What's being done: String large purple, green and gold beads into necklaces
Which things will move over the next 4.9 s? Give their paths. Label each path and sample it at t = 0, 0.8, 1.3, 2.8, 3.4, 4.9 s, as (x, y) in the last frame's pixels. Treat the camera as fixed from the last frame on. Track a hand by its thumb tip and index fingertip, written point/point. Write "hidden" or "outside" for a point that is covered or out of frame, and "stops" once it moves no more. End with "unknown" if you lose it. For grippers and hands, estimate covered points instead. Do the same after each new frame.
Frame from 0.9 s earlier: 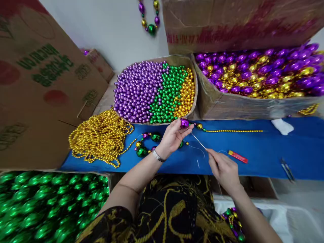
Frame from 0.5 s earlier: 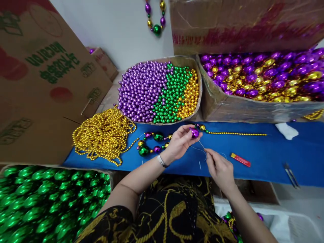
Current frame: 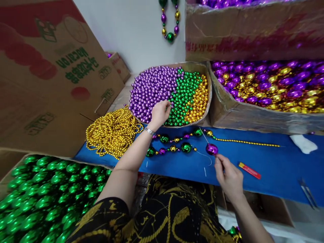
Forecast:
long beading needle: (206, 138) (211, 137) (211, 135) (241, 139) (220, 140) (210, 145)
large purple bead: (212, 149) (216, 147) (216, 145) (245, 152) (225, 152) (214, 152)
small green bead: hidden hidden (203, 120) (243, 144) (222, 143) (210, 145)
large gold bead: hidden hidden hidden hidden (214, 122) (206, 133)
left hand: (169, 107)/(171, 106) (192, 100)/(195, 102) (204, 116)/(204, 118) (261, 97)/(266, 97) (214, 119)/(215, 114) (209, 137)/(205, 128)
right hand: (216, 161)/(215, 156) (221, 159)/(219, 153) (221, 156)/(218, 151) (249, 161)/(246, 159) (229, 161)/(226, 158) (218, 161)/(216, 159)

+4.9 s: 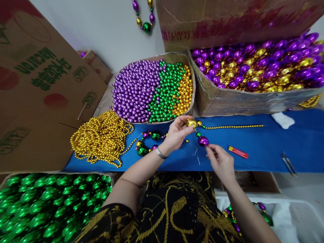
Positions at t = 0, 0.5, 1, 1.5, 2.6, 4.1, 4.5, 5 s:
large purple bead: (203, 141) (202, 141) (200, 142) (198, 142) (199, 141) (195, 144) stops
large gold bead: (191, 124) (189, 124) (187, 124) (184, 124) (192, 129) (198, 147) stops
small light purple bead: hidden hidden hidden hidden hidden (199, 133) (198, 141) (196, 152)
left hand: (195, 127)/(191, 119) (194, 127)/(189, 119) (193, 129)/(188, 120) (189, 128)/(184, 121) (160, 100)/(161, 100) (201, 133)/(202, 135) (105, 133)/(104, 130) unknown
right hand: (207, 149)/(206, 147) (207, 149)/(204, 146) (206, 150)/(204, 148) (204, 149)/(201, 148) (203, 147)/(201, 147) (205, 144)/(201, 137) (202, 141)/(198, 137) (202, 140)/(198, 135)

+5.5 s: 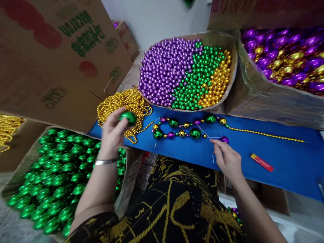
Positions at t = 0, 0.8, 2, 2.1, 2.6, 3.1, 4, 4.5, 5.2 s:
purple, green and gold bead necklace: (185, 126) (185, 126) (185, 126) (185, 126) (185, 126) (185, 126) (185, 126) (185, 126) (200, 125)
long beading needle: (204, 132) (207, 136) (211, 141) (211, 142) (218, 128) (225, 127) (210, 141) (220, 145) (296, 163)
extra-large green bead: (128, 119) (187, 119) (198, 131) (199, 132) (220, 136) (225, 137) (208, 146) (213, 150) (213, 144)
small gold bead: hidden hidden hidden hidden hidden (226, 96) (215, 140) hidden hidden
left hand: (127, 119)/(125, 110) (182, 111)/(190, 114) (203, 133)/(205, 122) (205, 136)/(206, 123) (216, 104)/(222, 100) (227, 96)/(228, 95) (216, 137)/(215, 136) (227, 142)/(232, 141) (214, 143)/(224, 139)
right hand: (216, 147)/(210, 141) (218, 152)/(214, 146) (217, 150)/(214, 145) (217, 150)/(213, 145) (225, 146)/(222, 150) (233, 148)/(230, 147) (216, 153)/(211, 154) (222, 148)/(217, 143) outside/(308, 161)

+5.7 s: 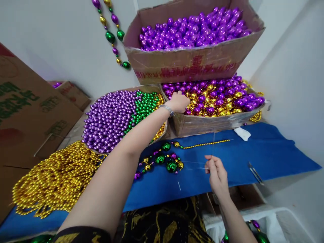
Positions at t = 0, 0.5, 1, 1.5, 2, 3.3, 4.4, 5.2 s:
purple, green and gold bead necklace: (158, 155) (158, 155) (158, 155) (158, 155) (158, 155) (158, 155) (158, 155) (153, 164)
long beading needle: (213, 145) (211, 143) (173, 160) (174, 162) (173, 154) (169, 157) (192, 166) (260, 149)
large purple bead: hidden (180, 116) (159, 149) (161, 154) (180, 162) (177, 167) hidden hidden
left hand: (183, 107)/(186, 106) (181, 116)/(181, 110) (156, 146)/(158, 146) (163, 157)/(162, 148) (149, 142)/(151, 138) (159, 152)/(158, 147) (192, 167)/(193, 167) (191, 167)/(189, 168)
right hand: (211, 160)/(206, 158) (205, 159)/(201, 157) (184, 176)/(179, 173) (183, 174)/(179, 170) (185, 171)/(182, 168) (184, 176)/(179, 171) (193, 172)/(192, 167) (259, 146)/(254, 139)

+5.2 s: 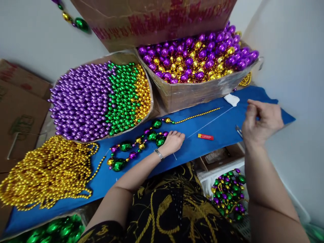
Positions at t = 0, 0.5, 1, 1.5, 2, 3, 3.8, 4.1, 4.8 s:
purple, green and gold bead necklace: (142, 142) (145, 142) (151, 136) (157, 140) (135, 172) (96, 209) (92, 196) (126, 188) (106, 189)
long beading needle: (250, 108) (234, 122) (225, 130) stops
extra-large green bead: (160, 142) (160, 142) (160, 142) (160, 142) (160, 142) (160, 142) (169, 141) (159, 156) (156, 148)
left hand: (183, 139)/(183, 140) (197, 147)/(191, 143) (195, 139)/(194, 142) (170, 119)/(168, 122) (169, 125)/(167, 128) (168, 127)/(168, 132) (160, 111)/(157, 121) (170, 134)/(169, 140) (156, 131)/(159, 130)
right hand: (250, 105)/(245, 100) (220, 124)/(221, 124) (227, 113)/(225, 111) (218, 107)/(216, 106) (172, 125)/(169, 125) (113, 96)/(127, 106) unknown

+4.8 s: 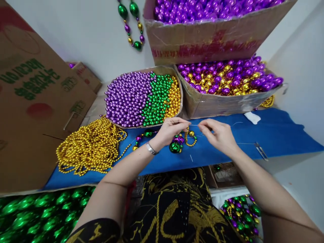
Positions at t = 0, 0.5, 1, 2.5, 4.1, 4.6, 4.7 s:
purple, green and gold bead necklace: (176, 142) (181, 142) (174, 142) (168, 141) hidden hidden hidden
left hand: (191, 125)/(191, 125) (189, 134)/(198, 133) (187, 128)/(188, 127) (161, 127)/(160, 131) unknown
right hand: (198, 128)/(196, 131) (191, 127)/(185, 129) (191, 131)/(192, 133) (184, 142)/(184, 146) unknown

